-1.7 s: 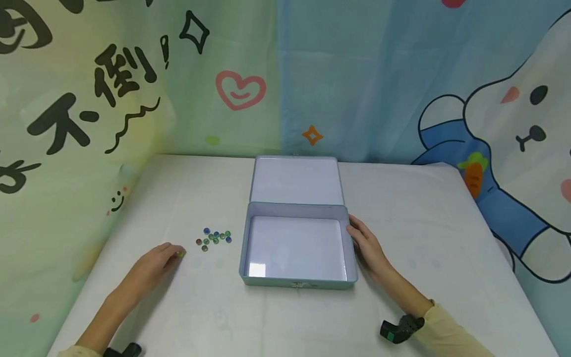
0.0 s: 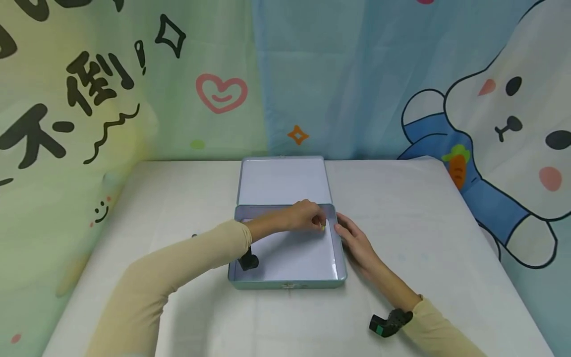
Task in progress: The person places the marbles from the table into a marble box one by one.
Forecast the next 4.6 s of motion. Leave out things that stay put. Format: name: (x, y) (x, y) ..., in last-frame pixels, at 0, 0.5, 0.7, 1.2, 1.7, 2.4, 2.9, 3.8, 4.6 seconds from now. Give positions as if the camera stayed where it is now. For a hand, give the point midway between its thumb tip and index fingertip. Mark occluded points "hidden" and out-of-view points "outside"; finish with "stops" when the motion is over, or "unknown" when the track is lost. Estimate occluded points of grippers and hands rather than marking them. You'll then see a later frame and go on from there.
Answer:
left hand: (329, 227) (330, 233) (331, 233) (331, 229) (295, 199) (195, 246) stops

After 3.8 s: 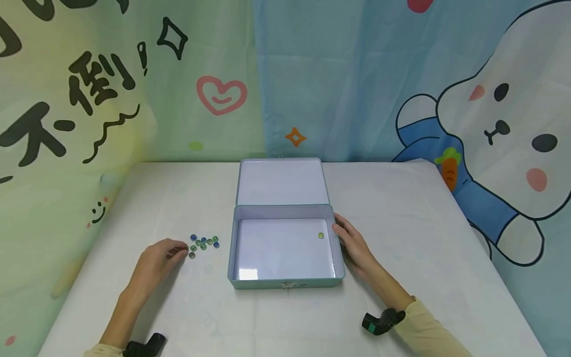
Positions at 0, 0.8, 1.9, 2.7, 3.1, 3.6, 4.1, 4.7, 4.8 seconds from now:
reddish-brown glass marble: (186, 249) (185, 246) (233, 208) (319, 216) (320, 228) stops
left hand: (197, 249) (194, 246) (240, 210) (325, 218) (327, 227) (325, 230) (324, 227) (249, 201) (233, 203)

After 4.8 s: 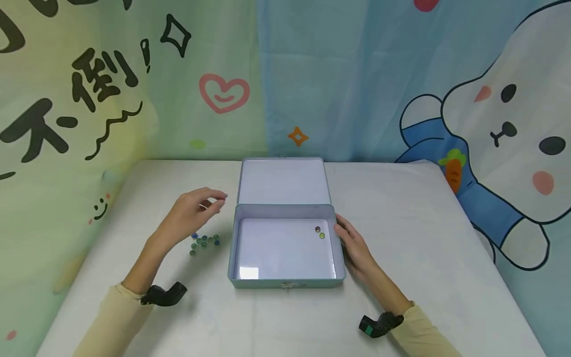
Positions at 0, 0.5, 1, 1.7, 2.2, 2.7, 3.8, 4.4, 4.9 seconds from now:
blue glass marble: (194, 236) (194, 236) (196, 235) (196, 234) (211, 211) (276, 192) (313, 223) (311, 227) (314, 240)
left hand: (235, 202) (203, 228) (206, 234) (207, 234) (221, 214) (285, 197) (320, 227) (319, 225) (277, 191)

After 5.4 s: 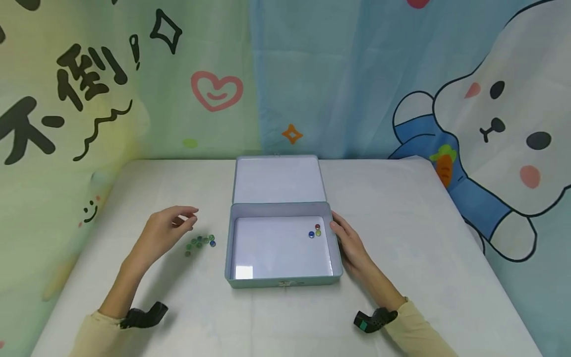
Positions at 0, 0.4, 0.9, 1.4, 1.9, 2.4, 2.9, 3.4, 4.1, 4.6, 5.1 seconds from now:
dark green-brown glass marble: (187, 253) (187, 253) (188, 254) (187, 254) (188, 254) (193, 241) (242, 215) (312, 213) (312, 226) stops
left hand: (206, 216) (191, 245) (197, 252) (198, 254) (198, 254) (201, 241) (249, 219) (317, 215) (320, 228) (319, 229) (314, 210)

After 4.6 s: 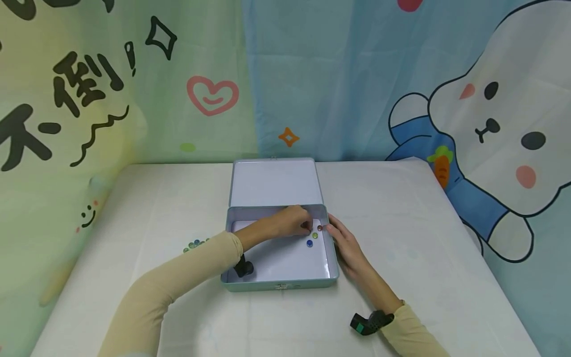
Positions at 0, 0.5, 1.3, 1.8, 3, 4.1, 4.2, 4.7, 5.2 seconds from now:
green glass marble: (186, 250) (186, 250) (186, 250) (187, 249) (186, 245) (309, 225) (307, 225) (301, 236) (302, 236)
left hand: (316, 231) (310, 212) (195, 242) (196, 249) (195, 244) (314, 224) (313, 225) (308, 234) (309, 234)

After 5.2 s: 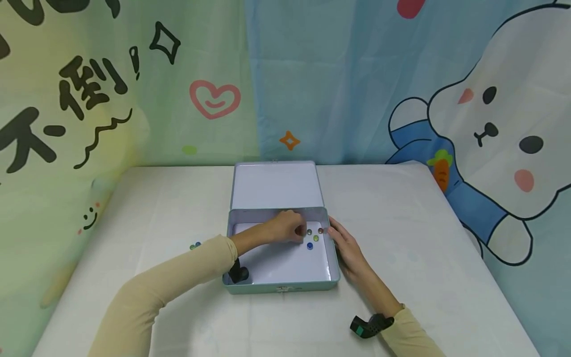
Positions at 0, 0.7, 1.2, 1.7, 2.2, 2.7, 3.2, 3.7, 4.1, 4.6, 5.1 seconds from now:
green glass marble: (192, 247) (192, 247) (192, 247) (192, 246) (192, 247) (192, 248) (193, 234) (243, 213) (300, 216) (312, 225) (299, 230)
left hand: (310, 236) (263, 194) (202, 236) (200, 244) (203, 247) (201, 246) (203, 234) (251, 216) (307, 217) (321, 225) (308, 228)

